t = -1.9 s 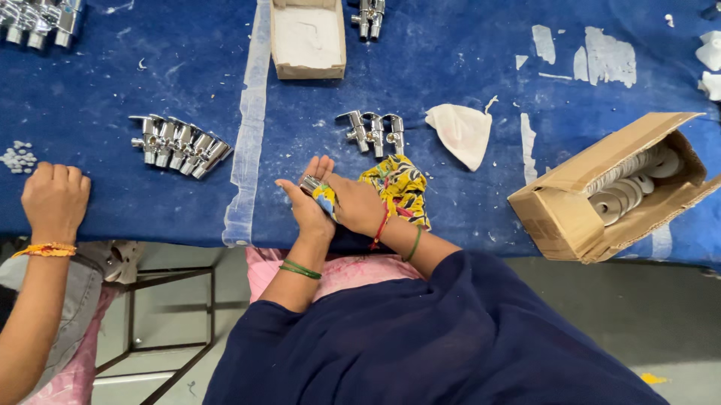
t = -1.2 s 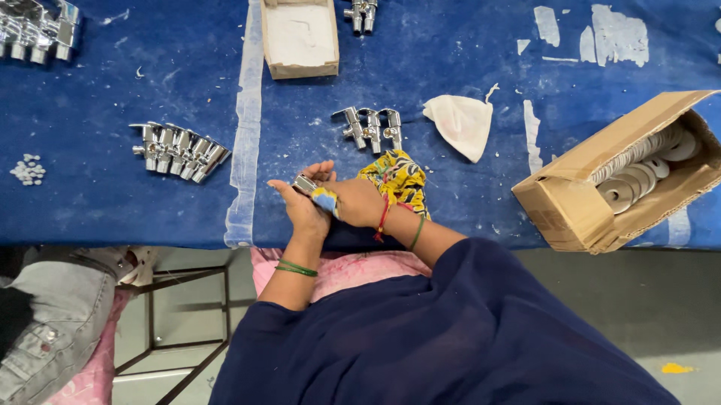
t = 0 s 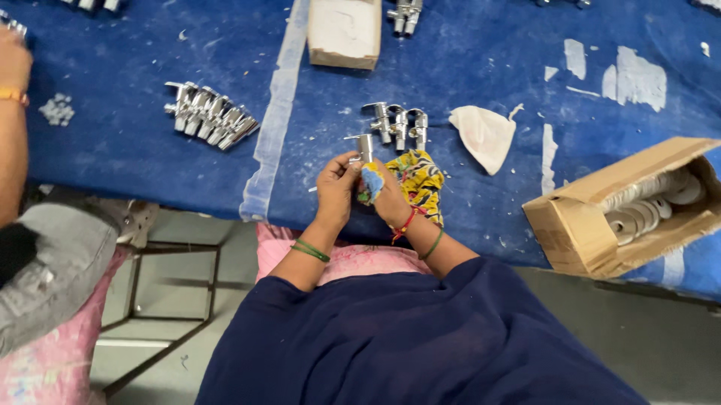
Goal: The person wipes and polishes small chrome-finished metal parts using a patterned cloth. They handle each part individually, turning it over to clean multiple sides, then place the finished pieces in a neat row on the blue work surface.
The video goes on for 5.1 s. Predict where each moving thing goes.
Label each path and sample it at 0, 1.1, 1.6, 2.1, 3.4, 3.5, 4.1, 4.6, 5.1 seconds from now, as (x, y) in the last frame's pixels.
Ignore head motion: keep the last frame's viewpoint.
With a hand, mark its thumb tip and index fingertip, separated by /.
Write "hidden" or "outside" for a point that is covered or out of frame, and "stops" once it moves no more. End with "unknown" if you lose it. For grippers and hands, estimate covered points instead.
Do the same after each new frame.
yellow patterned cloth: (412, 183) (409, 194) (379, 177) (408, 174) (420, 183) (417, 185) (410, 183) (410, 184) (404, 185)
chrome angle valve: (365, 152) (250, 156) (245, 143) stops
chrome angle valve: (382, 121) (382, 121) (382, 121) (364, 124) hidden hidden hidden (348, 173) (345, 177)
left hand: (357, 164)/(357, 155) (227, 152)/(221, 150) (357, 132)/(349, 114) (361, 135)/(356, 122) (322, 166)/(345, 146) (326, 169)/(343, 148) (330, 165)/(350, 151) (324, 163)/(347, 148) (320, 165)/(348, 149)
right hand: (368, 173)/(358, 168) (363, 185)/(362, 188) (374, 188)/(371, 173) (433, 147)/(440, 129) (346, 179)/(340, 163) (347, 173)/(340, 167) (358, 176)/(358, 161) (361, 187)/(351, 168) (357, 194)/(350, 181)

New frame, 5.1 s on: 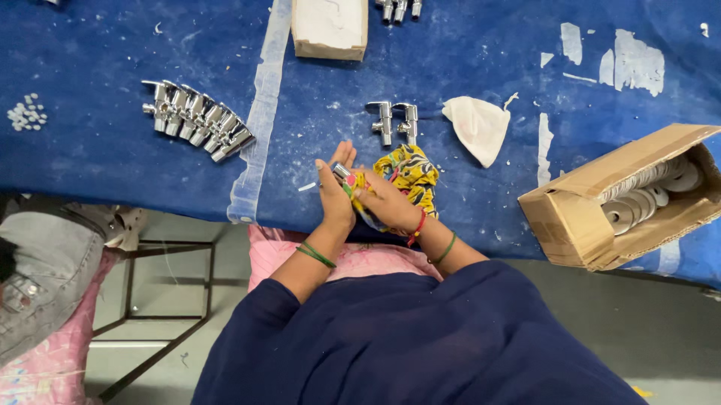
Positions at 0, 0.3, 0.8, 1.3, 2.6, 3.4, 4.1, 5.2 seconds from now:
chrome angle valve: (342, 173) (343, 173) (352, 173) (358, 154) hidden hidden hidden (356, 183)
left hand: (316, 162)/(344, 144) (321, 160)/(349, 144) (328, 154)/(366, 148) (353, 159)/(361, 146) (389, 209)/(396, 184) (389, 205)/(393, 178) (396, 213)/(399, 186) (378, 183)/(373, 180)
right hand: (355, 191)/(347, 178) (355, 171)/(346, 178) (357, 198)/(353, 190) (362, 172)/(363, 162) (341, 207)/(330, 193) (332, 206)/(322, 181) (333, 201)/(336, 184) (377, 133)/(370, 136)

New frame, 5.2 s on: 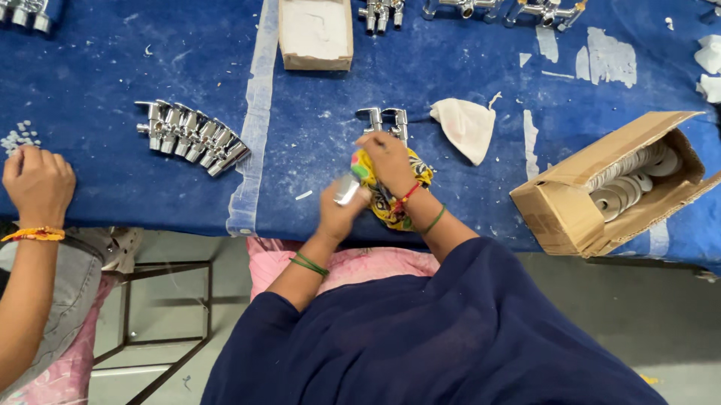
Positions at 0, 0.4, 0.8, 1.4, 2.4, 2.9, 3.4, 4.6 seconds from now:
yellow patterned cloth: (397, 189) (389, 188) (400, 187) (400, 178) (397, 181) (397, 182) (393, 181) (383, 181)
chrome angle valve: (347, 190) (334, 187) (321, 183) hidden (318, 167) (307, 171) (326, 173) (270, 165)
left hand: (368, 189)/(363, 186) (274, 171)/(318, 141) (295, 168)/(319, 147) (315, 168)/(334, 153) (308, 164)/(327, 148) (310, 168)/(324, 154) (299, 166)/(328, 165) (259, 187)/(252, 174)
right hand: (364, 140)/(357, 143) (302, 204)/(297, 163) (363, 185)/(349, 166) (345, 165)/(340, 150) (332, 184)/(332, 173) (332, 181)/(327, 165) (336, 178)/(325, 161) (352, 164)/(348, 180)

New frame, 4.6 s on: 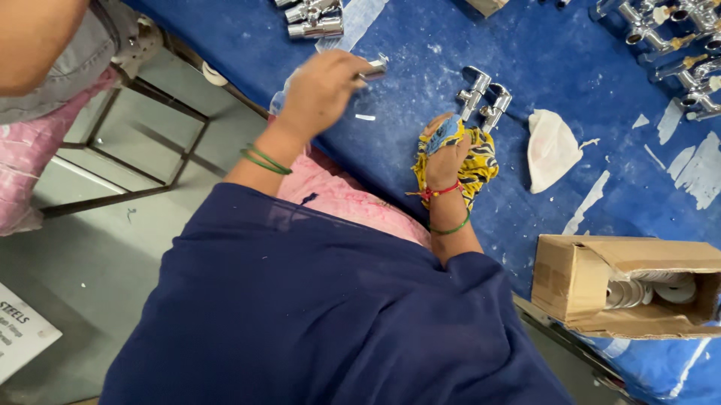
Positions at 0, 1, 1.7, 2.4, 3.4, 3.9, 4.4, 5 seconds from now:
yellow patterned cloth: (464, 158) (471, 167) (489, 169) (478, 161) (466, 160) (510, 177) (482, 168) (483, 169)
chrome angle valve: (370, 70) (344, 48) stops
chrome angle valve: (474, 93) (474, 93) (444, 118) hidden (389, 130) hidden hidden hidden
left hand: (359, 84)/(365, 66) (474, 107)/(483, 93) (448, 145)/(452, 119) (422, 98)/(441, 106) (410, 96)/(447, 106) (412, 97)/(443, 91) (406, 99)/(435, 94) (401, 97)/(429, 90)
right hand: (448, 122)/(432, 136) (433, 155)/(441, 131) (452, 134)/(470, 112) (435, 138)/(438, 129) (418, 132)/(414, 124) (436, 144)/(451, 114) (422, 118)/(437, 99) (417, 135)/(426, 124)

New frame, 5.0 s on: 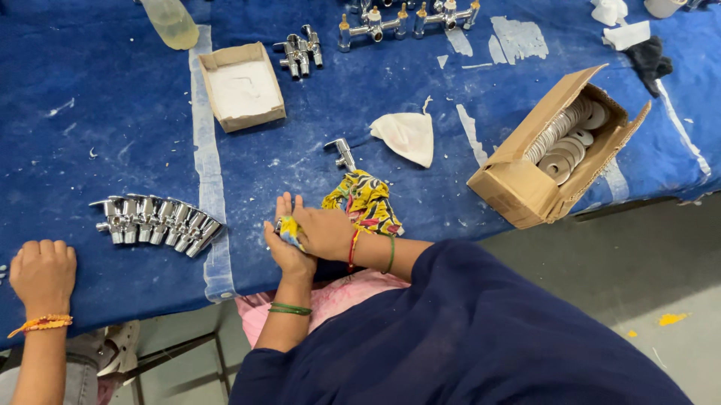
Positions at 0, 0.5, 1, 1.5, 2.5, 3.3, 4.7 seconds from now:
chrome angle valve: hidden (286, 227) (282, 235) (281, 215) hidden (317, 219) (308, 204)
left hand: (265, 223)/(282, 196) (257, 229)/(276, 200) (250, 230)/(297, 214) (292, 218)/(290, 207) (298, 257)/(287, 236) (325, 222)/(322, 220) (300, 208)/(311, 216)
right hand: (297, 233)/(296, 220) (309, 240)/(300, 219) (304, 248)/(301, 237) (311, 229)/(302, 216) (292, 261)/(280, 253) (308, 200)/(295, 193) (328, 191)/(319, 176)

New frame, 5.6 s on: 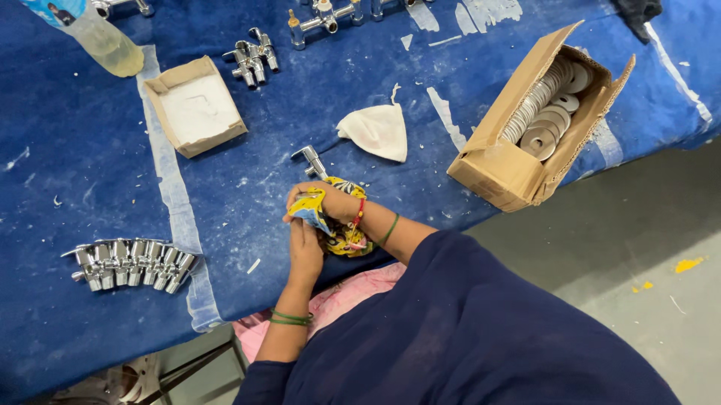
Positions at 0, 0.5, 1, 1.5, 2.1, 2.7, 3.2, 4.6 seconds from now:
yellow patterned cloth: (336, 220) (339, 218) (344, 213) (346, 205) (336, 208) (337, 211) (342, 218) (338, 204)
chrome angle valve: (282, 213) (274, 215) (299, 231) (293, 221) (286, 210) (307, 228) (324, 186) (277, 210)
left hand: (303, 215)/(311, 211) (266, 219)/(286, 213) (280, 216)/(298, 209) (301, 217)/(306, 205) (278, 215)/(297, 212) (294, 210)/(314, 217) (304, 208)/(314, 215) (273, 208)/(287, 195)
right hand: (294, 204)/(290, 207) (296, 190)/(293, 175) (300, 216)/(288, 206) (285, 203)/(295, 192) (316, 166)/(307, 166) (309, 195)/(287, 195) (317, 170)/(304, 171) (295, 225)/(276, 196)

